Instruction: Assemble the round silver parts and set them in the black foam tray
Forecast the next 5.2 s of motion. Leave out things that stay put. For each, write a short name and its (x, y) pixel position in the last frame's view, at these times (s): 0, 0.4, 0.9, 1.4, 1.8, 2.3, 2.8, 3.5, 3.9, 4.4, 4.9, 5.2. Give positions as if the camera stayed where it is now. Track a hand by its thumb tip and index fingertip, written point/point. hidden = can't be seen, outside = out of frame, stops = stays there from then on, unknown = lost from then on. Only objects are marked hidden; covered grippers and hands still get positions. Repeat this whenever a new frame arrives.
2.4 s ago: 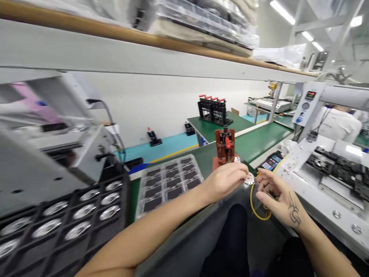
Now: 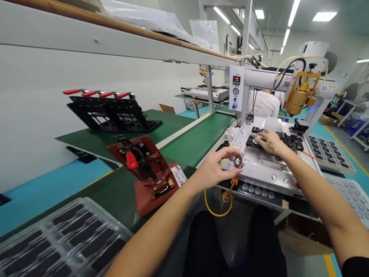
round silver watch case: (256, 140) (260, 127) stops
round silver watch case: (238, 161) (252, 191) (265, 214) (265, 212) (267, 205) (266, 203) (258, 199) (248, 205) (244, 205) (242, 206) (243, 208) (244, 208)
small silver disc: hidden hidden hidden hidden hidden (287, 203) (286, 205) (264, 206) (261, 210) (261, 213) (267, 211) (267, 219)
left hand: (239, 171)/(240, 156) (253, 202)/(252, 189) (263, 225)/(267, 214) (264, 224)/(267, 212) (267, 216)/(268, 206) (265, 212)/(267, 204) (258, 208)/(260, 198) (254, 215)/(251, 199) (244, 207)/(248, 199) (243, 208)/(248, 200) (251, 225)/(250, 202) (252, 225)/(250, 202)
right hand: (256, 138)/(257, 137) (316, 183)/(325, 186) (281, 204)/(276, 202) (274, 208)/(269, 205) (288, 218)/(285, 217) (289, 203)/(287, 200) (286, 203)/(287, 205) (266, 202)/(269, 209) (263, 205)/(267, 214) (263, 208)/(267, 217) (269, 207)/(272, 217) (270, 215)/(273, 222)

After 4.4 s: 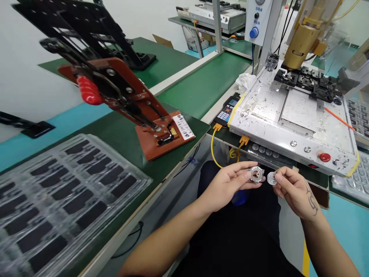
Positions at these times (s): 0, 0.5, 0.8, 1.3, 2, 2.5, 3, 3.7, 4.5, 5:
round silver watch case: (257, 175) (257, 176) (259, 177) (260, 181) (260, 181) (257, 173) (258, 176) (257, 177) (251, 171) (247, 169)
small silver disc: (272, 178) (279, 179) (278, 186) (278, 188) (277, 187) (274, 174) (259, 177) (258, 178) (251, 171) (246, 168)
left hand: (254, 172)/(259, 164) (261, 191)/(261, 166) (262, 191)/(260, 166) (265, 196)/(261, 172) (266, 197)/(261, 174) (257, 174)/(259, 164) (260, 178)/(262, 167) (262, 179)/(264, 169) (251, 176)/(254, 154) (249, 175)/(248, 167)
right hand: (275, 175)/(277, 182) (284, 176)/(283, 184) (283, 184)/(284, 190) (284, 186)/(285, 192) (282, 185)/(283, 190) (277, 171)/(278, 179) (263, 174)/(265, 180) (262, 174)/(265, 181) (254, 175)/(253, 174) (248, 171)/(249, 168)

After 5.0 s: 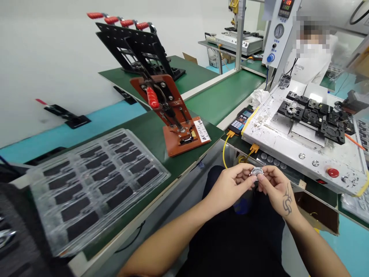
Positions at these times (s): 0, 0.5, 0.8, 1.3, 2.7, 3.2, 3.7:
round silver watch case: (257, 172) (249, 171) (242, 151) (212, 130) (186, 139) stops
round silver watch case: hidden hidden hidden (173, 138) hidden outside hidden
small silver disc: (257, 172) (249, 171) (240, 152) (210, 130) (183, 138) hidden hidden
red toggle press lever: (152, 98) (152, 98) (159, 109) hidden (151, 50) (144, 67) (132, 96)
left hand: (259, 179)/(258, 172) (251, 173)/(251, 173) (191, 117)/(190, 124) unknown
right hand: (258, 175)/(258, 173) (252, 180)/(245, 165) (243, 159)/(241, 145) (213, 136)/(212, 127) (182, 80)/(189, 92) unknown

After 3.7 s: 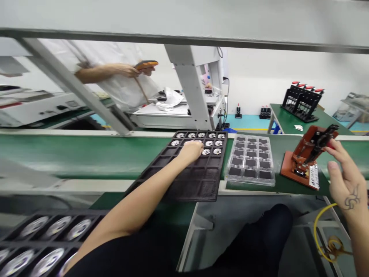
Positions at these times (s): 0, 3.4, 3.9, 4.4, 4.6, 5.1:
round silver watch case: hidden hidden (255, 169) (281, 174) (358, 226) outside

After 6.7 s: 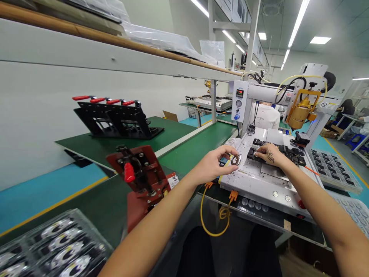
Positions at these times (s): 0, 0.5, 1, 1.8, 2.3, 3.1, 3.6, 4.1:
round silver watch case: (235, 161) (234, 199) (259, 225) (258, 234) (257, 234) (260, 218) (258, 226) (251, 231)
round silver watch case: (257, 153) (262, 140) stops
small silver disc: hidden hidden hidden hidden hidden (282, 222) (279, 227) (269, 232)
clear plastic strip of discs: (254, 205) (254, 205) (258, 209) (258, 211) (263, 213) (261, 211) (252, 204) (252, 204)
left hand: (237, 166)/(238, 155) (237, 207)/(235, 194) (260, 233)/(263, 222) (258, 243)/(263, 230) (257, 244)/(262, 232) (261, 225)/(262, 217) (263, 237)/(260, 219) (248, 226)/(253, 219)
right hand: (255, 153)/(256, 154) (323, 200)/(330, 206) (276, 226)/(269, 221) (268, 223)/(264, 213) (272, 243)/(267, 243) (283, 221)/(281, 216) (281, 223)/(281, 227) (271, 225)/(274, 237)

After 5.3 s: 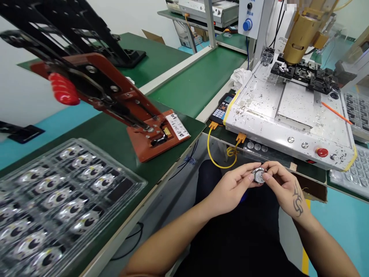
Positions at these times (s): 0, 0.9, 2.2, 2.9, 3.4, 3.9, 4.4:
round silver watch case: (259, 175) (259, 173) (244, 171) (218, 141) (180, 125) (168, 125) (159, 135)
round silver watch case: hidden hidden hidden (143, 139) (143, 139) (144, 135) outside
small silver disc: hidden hidden hidden hidden (138, 139) (146, 135) outside
small silver disc: (259, 177) (260, 173) (245, 170) (218, 141) (180, 125) (168, 125) (159, 135)
red toggle press lever: (64, 89) (64, 89) (64, 89) (62, 98) outside stops
left hand: (257, 176)/(263, 165) (257, 180)/(263, 168) (244, 173)/(244, 172) (114, 97)/(94, 124) outside (162, 140)/(159, 134) (31, 170)/(38, 153)
right hand: (264, 174)/(266, 181) (263, 175)/(268, 180) (246, 173)/(246, 167) (219, 152)/(217, 135) (178, 135)/(178, 124) (166, 132)/(168, 124) (154, 139)/(152, 133)

